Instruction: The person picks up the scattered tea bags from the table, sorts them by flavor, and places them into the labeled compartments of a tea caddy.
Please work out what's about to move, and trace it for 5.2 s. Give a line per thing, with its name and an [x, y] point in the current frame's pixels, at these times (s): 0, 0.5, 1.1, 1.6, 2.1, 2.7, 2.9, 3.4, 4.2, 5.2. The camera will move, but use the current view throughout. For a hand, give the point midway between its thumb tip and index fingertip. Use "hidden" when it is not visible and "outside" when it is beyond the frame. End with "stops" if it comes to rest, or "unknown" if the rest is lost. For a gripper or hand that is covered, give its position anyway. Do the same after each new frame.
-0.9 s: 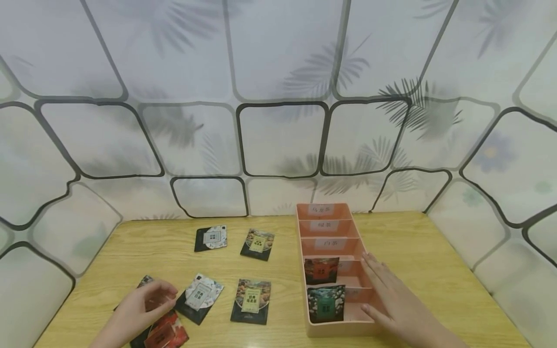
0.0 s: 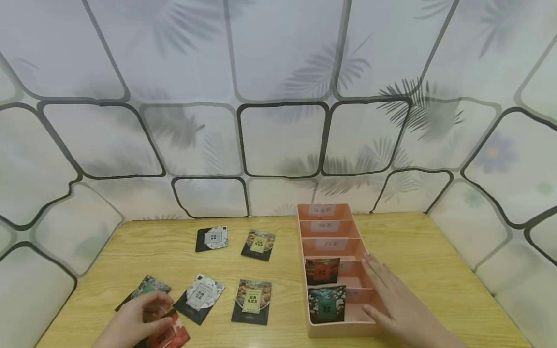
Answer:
red and black tea bag: [165, 334] [165, 334] [165, 334] [166, 337] [167, 336] [168, 334] [168, 334] [166, 336] [172, 309] [270, 245]
left hand: [177, 309] [176, 313] [178, 314] [176, 316] [177, 316] [175, 317] [175, 319] [173, 315] [185, 286] [271, 229]

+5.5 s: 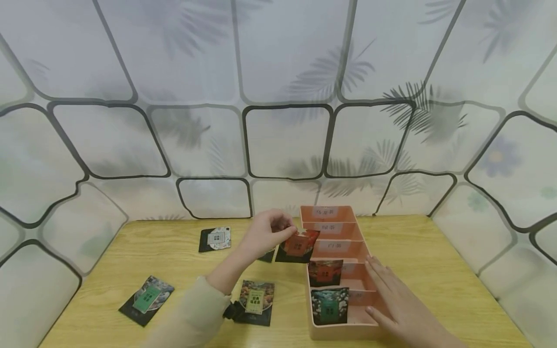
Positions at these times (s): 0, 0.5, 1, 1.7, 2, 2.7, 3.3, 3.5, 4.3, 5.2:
red and black tea bag: [297, 246] [332, 258] [331, 272] [331, 276] stops
left hand: [296, 229] [330, 241] [331, 253] [330, 261] [328, 256] [291, 226] [251, 215] [242, 216] [226, 224] [226, 232]

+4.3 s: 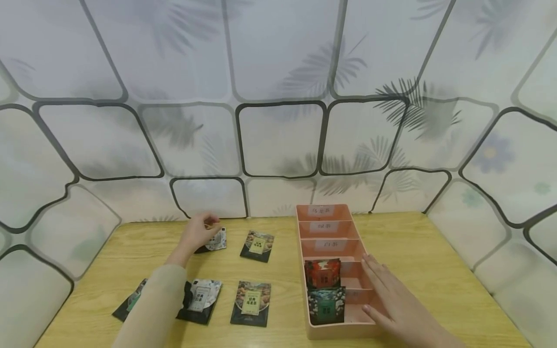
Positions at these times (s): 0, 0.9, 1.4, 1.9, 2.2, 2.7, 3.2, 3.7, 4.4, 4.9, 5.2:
white and black tea bag: [213, 240] [212, 239] [212, 240] [214, 239] [218, 234] [236, 223] [263, 220] [293, 221] [320, 230] [319, 240] [318, 246]
left hand: [221, 225] [221, 233] [220, 232] [223, 225] [225, 219] [238, 210] [262, 207] [290, 209] [312, 218] [311, 229] [311, 234]

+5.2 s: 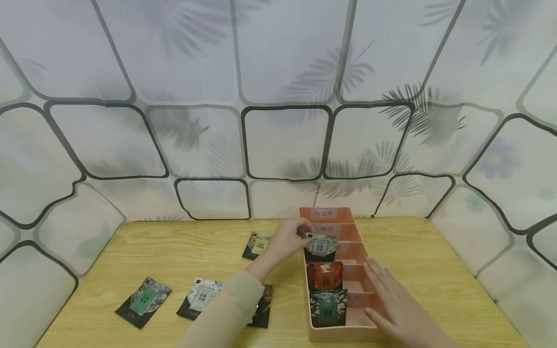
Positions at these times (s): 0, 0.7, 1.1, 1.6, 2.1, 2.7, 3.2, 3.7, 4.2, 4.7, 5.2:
left hand: [313, 236] [312, 239] [313, 237] [304, 229] [286, 224] [263, 227] [241, 235] [224, 247] [213, 260] [209, 270] [205, 275]

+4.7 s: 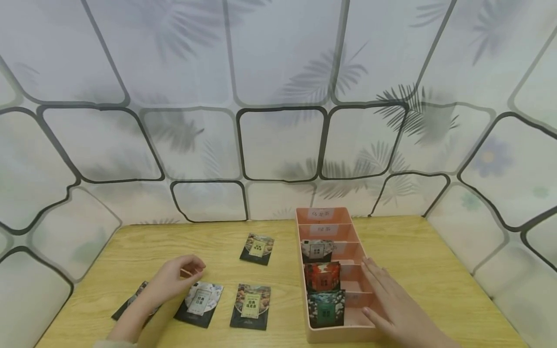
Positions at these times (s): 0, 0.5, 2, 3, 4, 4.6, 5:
white and black tea bag: [199, 304] [199, 304] [198, 301] [202, 295] [215, 272] [249, 240] [278, 227]
left hand: [206, 272] [203, 278] [202, 290] [203, 278] [212, 255] [245, 224] [272, 212]

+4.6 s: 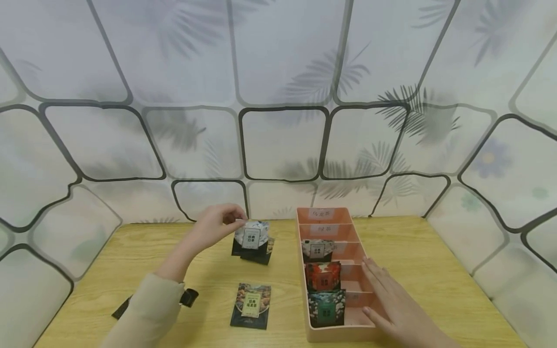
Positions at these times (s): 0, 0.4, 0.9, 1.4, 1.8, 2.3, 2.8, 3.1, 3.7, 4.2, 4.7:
white and black tea bag: [251, 239] [280, 227] [316, 227] [328, 238] [323, 244] [321, 252] stops
left hand: [246, 223] [274, 211] [308, 212] [322, 223] [319, 230] [318, 237] [317, 241] [317, 241] [316, 238] [295, 230] [261, 227]

